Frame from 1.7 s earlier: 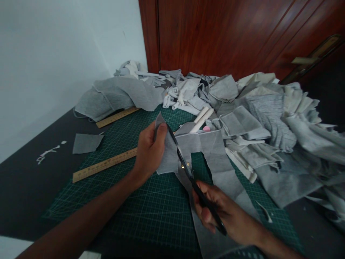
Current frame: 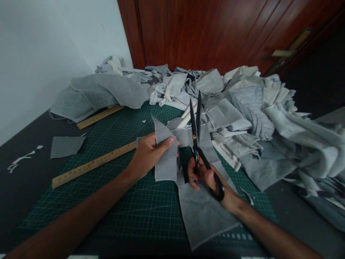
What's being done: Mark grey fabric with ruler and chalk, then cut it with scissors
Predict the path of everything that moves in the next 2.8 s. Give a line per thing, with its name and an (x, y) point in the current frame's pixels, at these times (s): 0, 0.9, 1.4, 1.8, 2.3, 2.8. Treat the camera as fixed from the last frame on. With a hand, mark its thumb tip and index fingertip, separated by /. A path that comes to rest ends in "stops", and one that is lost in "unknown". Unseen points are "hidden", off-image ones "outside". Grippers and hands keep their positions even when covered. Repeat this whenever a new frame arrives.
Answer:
small pointed grey fabric piece: (166, 155) (170, 161) (165, 167) (167, 163) (170, 159) (183, 192)
left hand: (178, 140)/(175, 141) (171, 140)/(186, 144) (173, 146)/(173, 151) (170, 145)/(167, 147) (170, 142)/(167, 138) (142, 176)/(165, 166)
right hand: (209, 172)/(189, 172) (189, 171)/(190, 168) (189, 170)/(192, 169) (191, 168)/(195, 165) (184, 186)/(190, 171) (195, 186)/(199, 174)

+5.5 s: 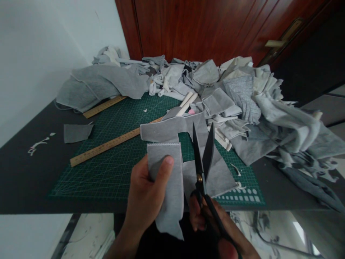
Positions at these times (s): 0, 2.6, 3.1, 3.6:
small pointed grey fabric piece: (168, 186) (173, 166) stops
left hand: (173, 155)/(171, 172) (197, 180)/(191, 198) stops

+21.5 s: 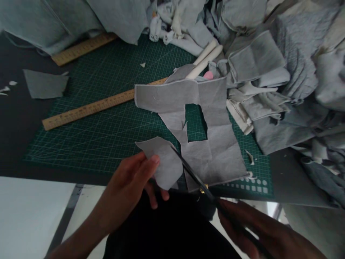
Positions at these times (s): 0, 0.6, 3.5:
black-handled scissors: (207, 192) (193, 127) (198, 137)
small pointed grey fabric piece: (165, 161) (160, 106) (148, 105)
left hand: (167, 157)/(166, 172) (157, 92)/(153, 96) (164, 110)/(156, 115)
right hand: (247, 241)/(222, 208) (217, 161)/(208, 159) (214, 179)/(194, 154)

